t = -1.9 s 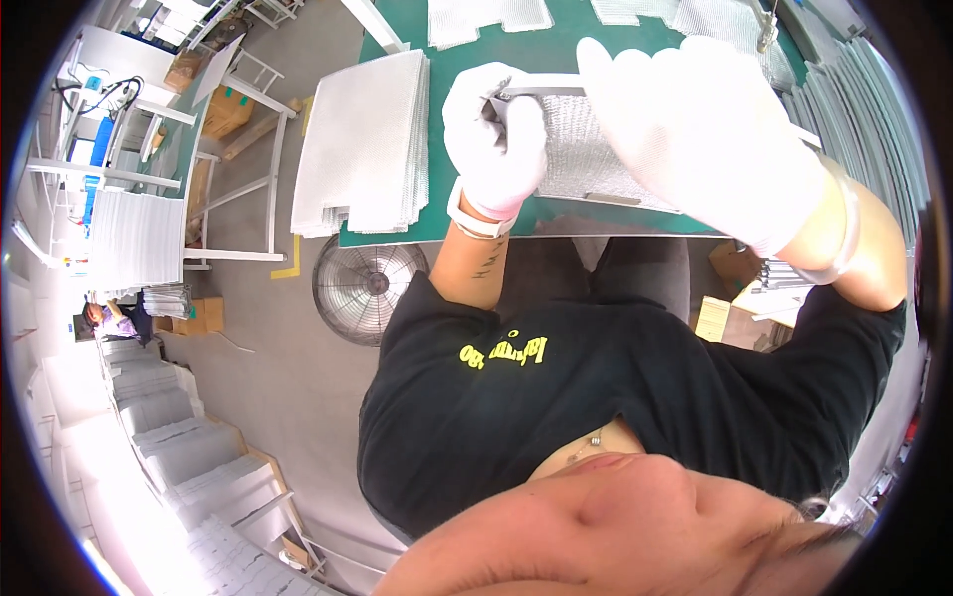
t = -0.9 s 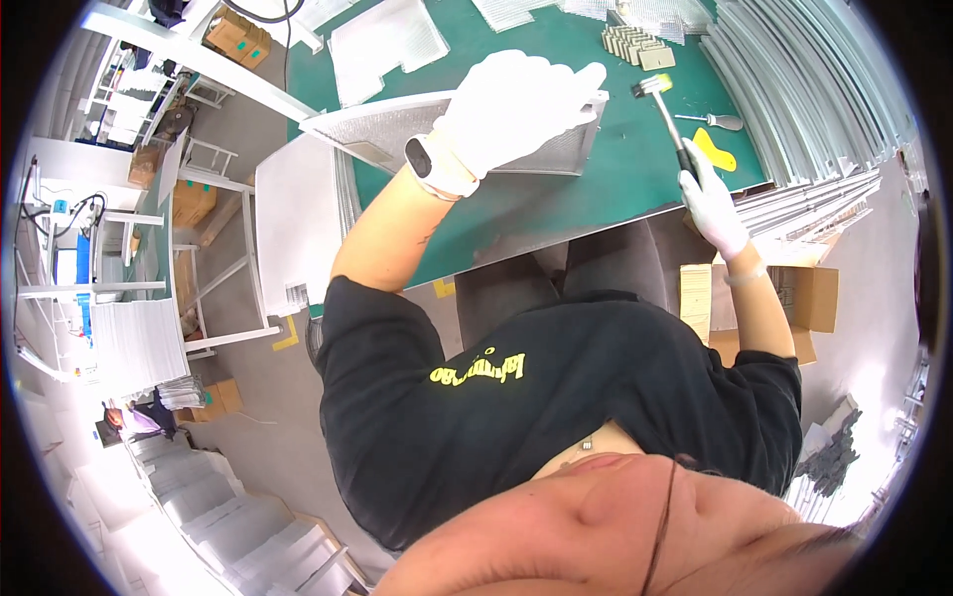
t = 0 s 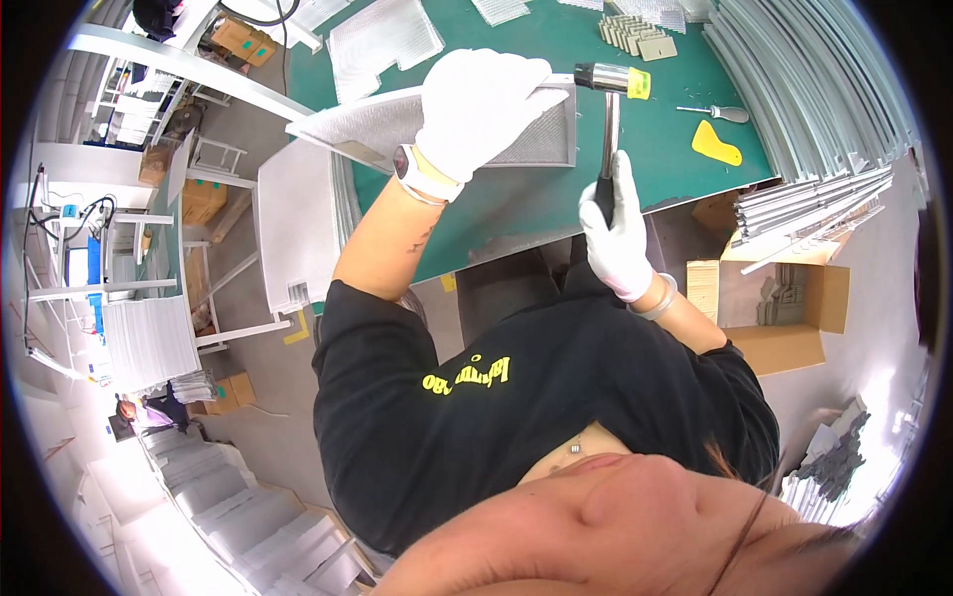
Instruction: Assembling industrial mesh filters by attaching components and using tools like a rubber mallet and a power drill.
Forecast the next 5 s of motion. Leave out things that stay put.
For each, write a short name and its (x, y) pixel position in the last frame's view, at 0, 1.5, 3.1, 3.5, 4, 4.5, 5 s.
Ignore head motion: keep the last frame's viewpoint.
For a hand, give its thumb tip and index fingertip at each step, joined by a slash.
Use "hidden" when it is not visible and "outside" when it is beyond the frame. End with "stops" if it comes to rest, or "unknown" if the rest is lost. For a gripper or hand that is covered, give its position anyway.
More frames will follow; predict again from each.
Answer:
framed aluminium mesh filter: (424, 125) (426, 134) (433, 98) (445, 123) (417, 105) (491, 231) (590, 275)
mallet with yellow tip and black handle: (610, 134) (761, 50) (642, 136) stops
power drill with grey screw feeder: hidden (613, 3) outside (568, 5) (590, 5) outside (643, 18)
left hand: (564, 95)/(541, 84) (588, 97)/(562, 84) (592, 80)/(579, 75) (591, 89)/(581, 84) (585, 99)/(570, 94) (491, 342)/(495, 332) (563, 237)/(543, 235)
right hand: (605, 195)/(636, 152) (772, 151)/(756, 84) unknown

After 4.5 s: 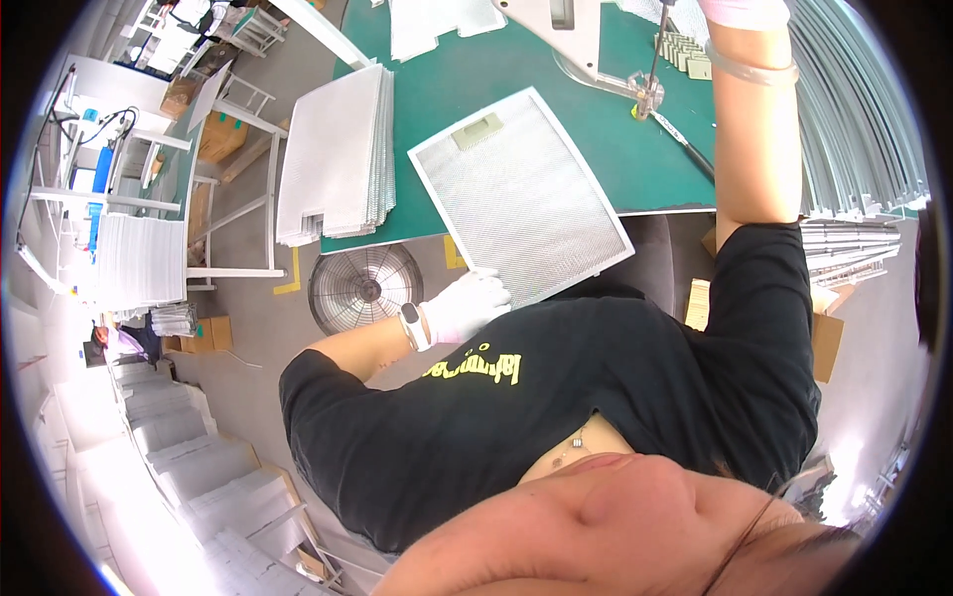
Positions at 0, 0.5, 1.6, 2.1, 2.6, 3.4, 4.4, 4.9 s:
framed aluminium mesh filter: (518, 201) (615, 250) (629, 272) (626, 258) (600, 214) hidden hidden hidden
power drill with grey screw feeder: (655, 12) (693, 41) (680, 86) (651, 82) (663, 10) outside stops
notched metal mesh sheet: (331, 152) (331, 152) (331, 152) (331, 152) (331, 152) (316, 152) (517, 122) (521, 119)
left hand: (496, 311)/(501, 302) (596, 209)/(578, 203) (609, 264)/(611, 236) (611, 249)/(606, 219) (592, 181)/(576, 133) (360, 204)/(321, 187) (576, 220)/(541, 189) (434, 33)/(398, 37)

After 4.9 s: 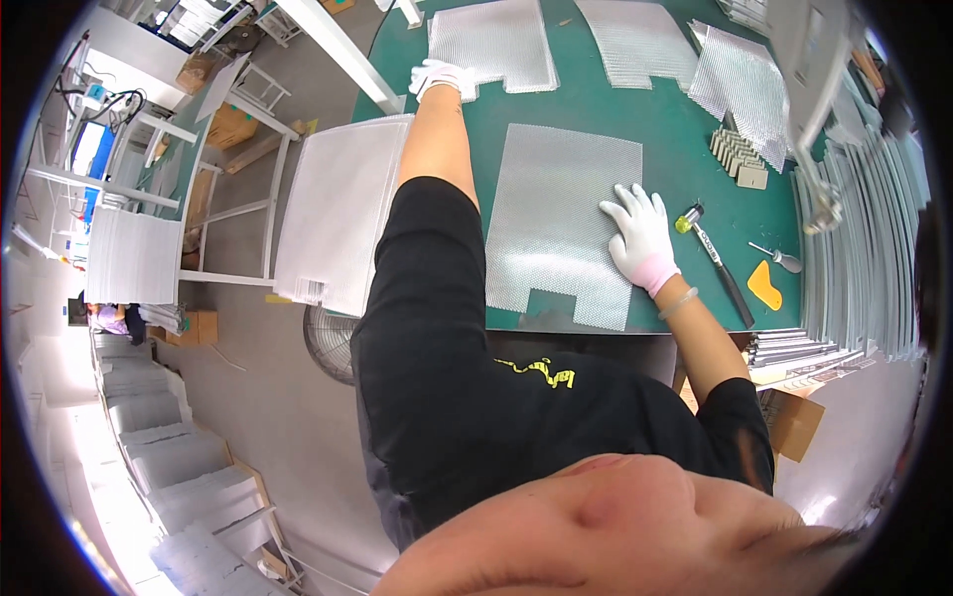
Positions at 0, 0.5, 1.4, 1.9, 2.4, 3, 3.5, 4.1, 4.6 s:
notched metal mesh sheet: (491, 45) (461, 40) (505, 48) (470, 44) (476, 39) (506, 25) (464, 14) (484, 34) (471, 26)
left hand: (469, 73)/(429, 70) (399, 25)/(404, 14) (473, 78)/(446, 60) (448, 94)/(427, 89) (453, 39)/(407, 29) (457, 48)/(451, 45) (405, 42)/(402, 35) (440, 49)/(446, 62) (423, 27)/(412, 24)

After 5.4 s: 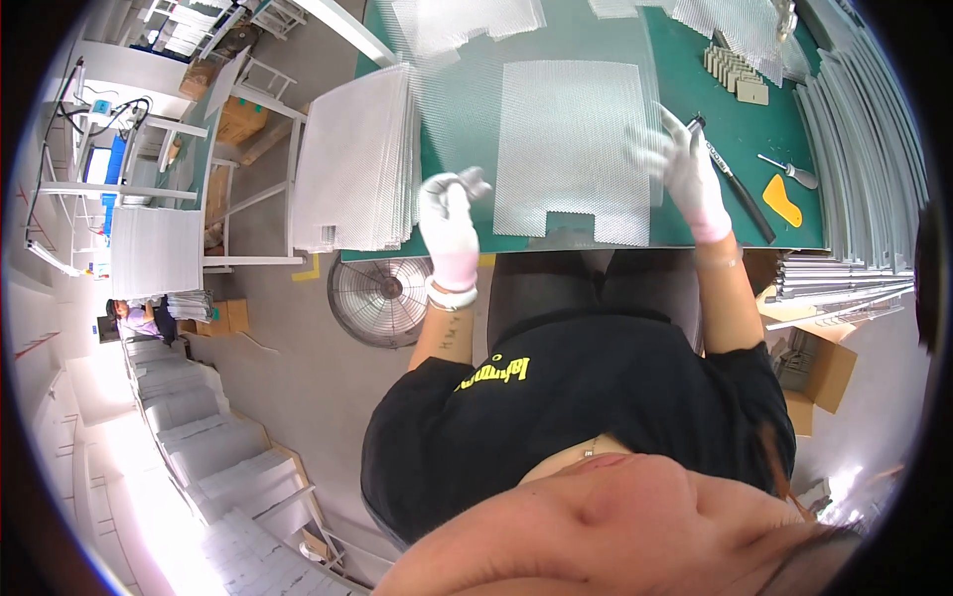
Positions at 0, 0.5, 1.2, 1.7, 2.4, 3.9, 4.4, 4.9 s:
notched metal mesh sheet: (529, 82) (580, 141) (577, 149) (576, 149) (574, 139) (574, 139) hidden hidden
notched metal mesh sheet: (625, 6) hidden hidden hidden outside (570, 115) (577, 133) (577, 138)
left hand: (456, 187)/(454, 177) (528, 202)/(500, 161) (527, 200)/(510, 168) (525, 196)/(518, 156) (519, 170)/(498, 131) (541, 183)/(508, 143) (543, 191)/(517, 155) (543, 191)/(519, 155)
right hand: (672, 128)/(653, 105) (642, 185)/(675, 139) (637, 186)/(651, 152) (642, 177)/(651, 150) outside (659, 186)/(664, 146) (651, 197)/(654, 169) (648, 197)/(651, 170)

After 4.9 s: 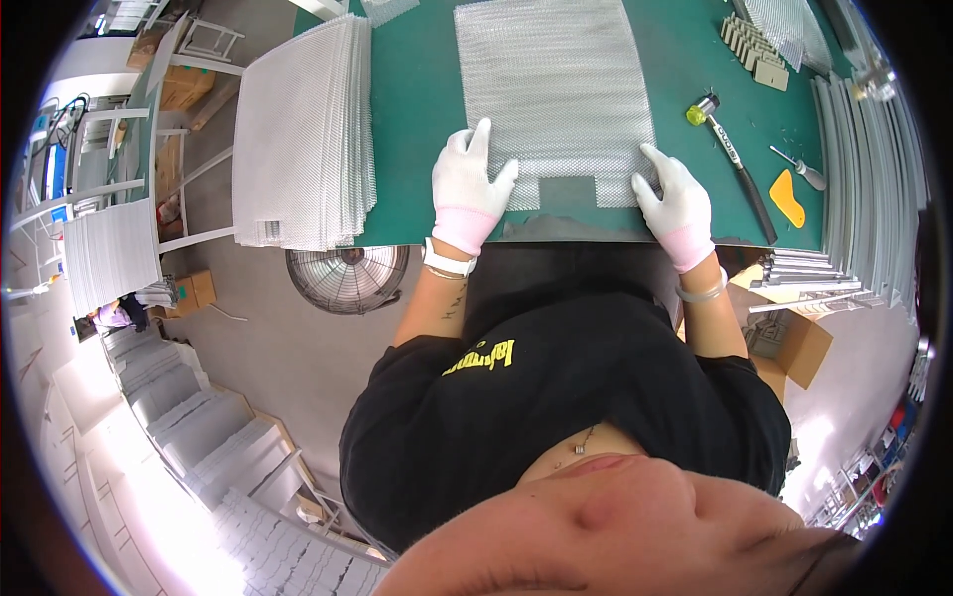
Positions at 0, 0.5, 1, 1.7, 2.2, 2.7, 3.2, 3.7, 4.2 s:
notched metal mesh sheet: hidden hidden outside (488, 50) (549, 99) (550, 99) (554, 94) (586, 94) (586, 94)
coarse notched metal mesh sheet: (777, 27) (777, 27) (777, 27) (777, 27) (777, 27) (777, 27) (777, 27) (792, 52) (776, 23)
left hand: (513, 165)/(485, 123) (528, 156)/(514, 121) (504, 172)/(469, 121) (408, 146)/(419, 103) (507, 146)/(451, 104) (502, 147)/(453, 99) (503, 145)/(453, 99) (493, 149)/(480, 104) (488, 136)/(466, 89)
right hand: (637, 176)/(643, 146) outside outside (653, 128)/(648, 91) (646, 165)/(658, 122) (635, 167)/(647, 127) (634, 166)/(643, 132) (768, 43)/(790, 34) (824, 54)/(819, 28)

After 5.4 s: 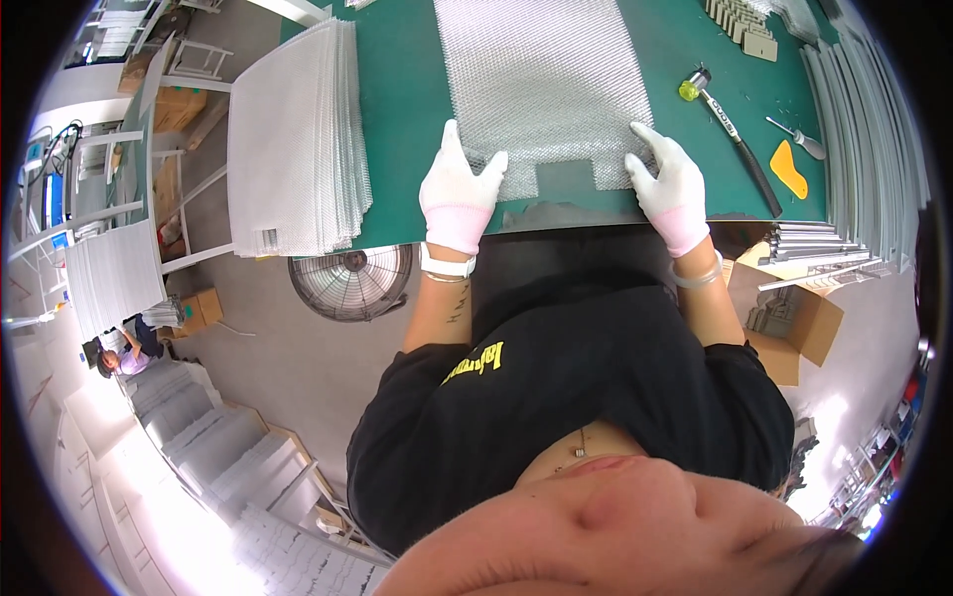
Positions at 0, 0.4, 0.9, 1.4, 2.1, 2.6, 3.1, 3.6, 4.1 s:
coarse notched metal mesh sheet: (543, 82) (544, 81) (547, 82) (556, 97) (554, 123) (559, 136) stops
grey-beige plastic latch: (759, 46) (759, 46) (759, 46) (763, 47) (654, 216) (585, 238) stops
left hand: (504, 156)/(448, 122) (505, 155)/(449, 124) (507, 152)/(451, 121) (503, 165)/(494, 114) (535, 253)/(555, 249) (538, 226)/(557, 226) (540, 230)/(560, 229) stops
right hand: (633, 159)/(636, 126) (634, 155)/(635, 124) (630, 155)/(635, 123) (753, 34)/(760, 16) (671, 221)/(668, 196) (598, 234)/(580, 226) stops

